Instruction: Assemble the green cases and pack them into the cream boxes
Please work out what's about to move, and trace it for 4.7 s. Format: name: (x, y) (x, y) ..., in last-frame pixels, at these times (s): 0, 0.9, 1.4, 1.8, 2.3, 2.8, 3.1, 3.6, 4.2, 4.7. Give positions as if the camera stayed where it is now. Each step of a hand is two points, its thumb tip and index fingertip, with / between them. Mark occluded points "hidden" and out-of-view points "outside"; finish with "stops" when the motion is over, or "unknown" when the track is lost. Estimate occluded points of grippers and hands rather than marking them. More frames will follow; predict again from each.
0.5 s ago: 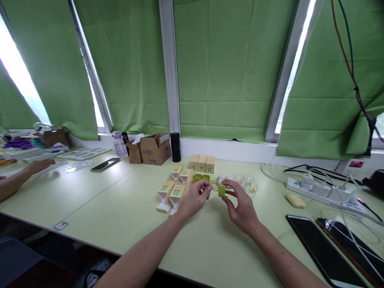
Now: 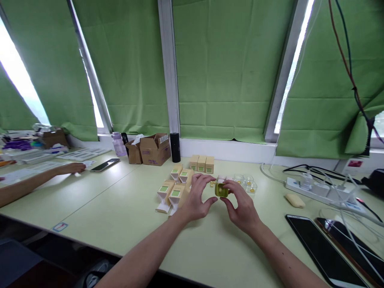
green case cap with gold ring: (221, 190) (220, 190) (220, 190) (223, 188) (221, 193) (221, 193) (220, 193) (210, 182) stops
left hand: (216, 198)/(216, 181) (216, 197)/(220, 183) (217, 197)/(220, 183) (212, 193)/(218, 182) (216, 197)/(223, 186) (220, 199)/(223, 186) (221, 201)/(222, 187) (212, 183)/(210, 175) (215, 191)/(209, 179) (213, 191)/(208, 177)
right hand: (225, 198)/(222, 186) (225, 198)/(218, 191) (225, 198)/(218, 190) (229, 187)/(226, 185) (227, 185)/(221, 192) (227, 186)/(224, 193) (226, 186)/(224, 194) (236, 189)/(233, 184) (233, 186)/(229, 183) (229, 182)/(226, 182)

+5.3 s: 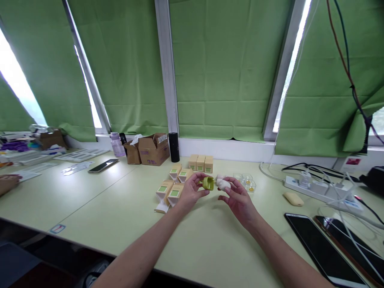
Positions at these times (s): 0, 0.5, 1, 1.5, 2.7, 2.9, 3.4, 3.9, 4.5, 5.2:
green case cap with gold ring: (208, 183) (209, 184) (209, 184) (211, 187) (215, 186) (215, 186) (215, 184) (213, 184) stops
white case insert: (224, 184) (225, 185) (223, 184) (220, 188) (221, 189) (220, 189) (219, 188) (218, 189) stops
left hand: (211, 193)/(206, 177) (212, 194)/(207, 178) (211, 193)/(208, 179) (211, 195)/(213, 181) (217, 195)/(218, 179) (218, 194)/(218, 178) (216, 192)/(217, 178) (217, 188)/(219, 179) stops
right hand: (226, 187)/(226, 181) (222, 185)/(222, 180) (223, 186)/(222, 179) (217, 189)/(216, 186) (219, 186)/(218, 183) (218, 186)/(219, 185) (216, 188)/(220, 189) (218, 194)/(213, 184) stops

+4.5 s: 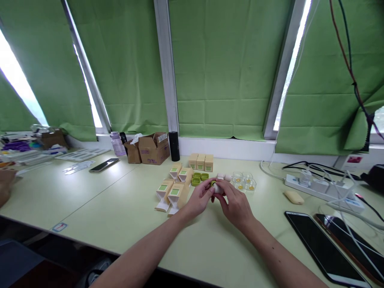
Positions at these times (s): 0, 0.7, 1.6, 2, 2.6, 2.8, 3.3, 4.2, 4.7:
green case cap with gold ring: (213, 185) (213, 185) (212, 185) (212, 184) (218, 183) (218, 185) (216, 186) (205, 177) (202, 175)
white case insert: (217, 189) (216, 189) (213, 188) (214, 187) (222, 180) (222, 184) (222, 185) (210, 181) (207, 178)
clear case shell with yellow print: (251, 186) (251, 186) (251, 186) (251, 186) (251, 186) (251, 186) (251, 186) (251, 187) (239, 175)
left hand: (217, 187)/(220, 179) (218, 187)/(219, 180) (221, 190)/(220, 180) (218, 189)/(216, 175) (210, 189)/(210, 173) (210, 192)/(214, 176) (215, 194)/(217, 180) (208, 177)/(209, 180) (204, 175)/(205, 179)
right hand: (218, 192)/(214, 183) (218, 193)/(213, 183) (220, 193)/(213, 183) (219, 193)/(213, 182) (222, 182)/(225, 180) (225, 180)/(222, 183) (226, 180)/(220, 188) (255, 192)/(250, 187) (241, 175)/(242, 175)

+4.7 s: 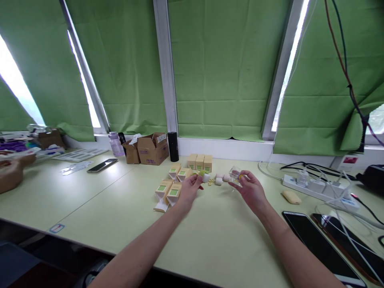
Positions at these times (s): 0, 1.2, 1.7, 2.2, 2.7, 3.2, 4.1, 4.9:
green case cap with gold ring: (201, 175) (203, 178) (204, 180) (208, 184) (210, 185) (212, 186) (215, 184) (216, 183)
white case insert: (206, 178) (208, 182) (209, 185) (211, 188) hidden hidden hidden hidden
clear case shell with yellow print: (237, 176) (215, 190) (214, 191) (214, 191) (213, 193) (214, 192) (215, 191) (221, 186)
left hand: (203, 176)/(204, 179) (206, 178)/(207, 180) (209, 181)/(209, 182) (211, 184)/(209, 183) (213, 188)/(211, 183) (212, 184)/(210, 181) (214, 189)/(212, 181) (211, 185)/(209, 179)
right hand: (240, 175)/(240, 175) (213, 195)/(218, 183) (215, 193)/(220, 183) (214, 193)/(219, 182) (212, 196)/(216, 182) (213, 194)/(216, 182) (216, 189)/(218, 182) (225, 183)/(225, 178)

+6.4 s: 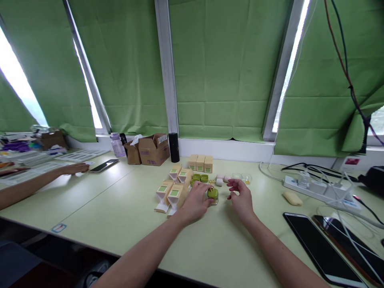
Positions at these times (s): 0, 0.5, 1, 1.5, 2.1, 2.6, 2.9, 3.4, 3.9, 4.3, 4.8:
cream box with green label: (177, 194) (177, 194) (177, 194) (177, 194) (182, 192) (186, 180) (208, 169) (225, 177) (218, 187) (213, 189) (202, 170)
left hand: (213, 201)/(215, 190) (214, 203)/(215, 192) (207, 190)/(209, 183) (188, 180)/(185, 178) (185, 203)/(179, 195) (185, 193)/(186, 185) (206, 186)/(206, 173) (214, 188)/(213, 171) (203, 190)/(209, 186) (211, 198)/(208, 183) (200, 179)/(201, 170)
right hand: (230, 193)/(229, 182) (228, 189)/(228, 183) (230, 191)/(229, 183) (230, 191)/(228, 184) (228, 189)/(227, 184) (227, 185)/(226, 181) (217, 187)/(218, 179) (222, 186)/(227, 177) (225, 193)/(224, 182) (229, 188)/(232, 176) (227, 190)/(227, 177)

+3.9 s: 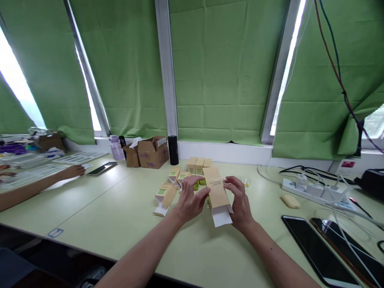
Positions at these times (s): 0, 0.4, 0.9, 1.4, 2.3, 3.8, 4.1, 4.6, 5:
cream box with green label: (217, 190) (210, 193) (199, 171) (210, 181) (210, 185) (215, 187) (212, 185) (210, 182) (211, 181)
left hand: (202, 193)/(208, 189) (210, 201)/(208, 186) (199, 182)/(200, 173) (207, 184)/(203, 178) (209, 191)/(209, 182) (217, 203)/(213, 178) (211, 194)/(208, 178) (209, 190)/(206, 180) (209, 190)/(206, 180)
right hand: (224, 196)/(223, 185) (228, 191)/(230, 179) (226, 193)/(226, 180) (221, 195)/(213, 184) (218, 194)/(216, 181) (220, 189)/(219, 180) (219, 191)/(216, 180) (217, 194)/(214, 181) (214, 196)/(214, 183)

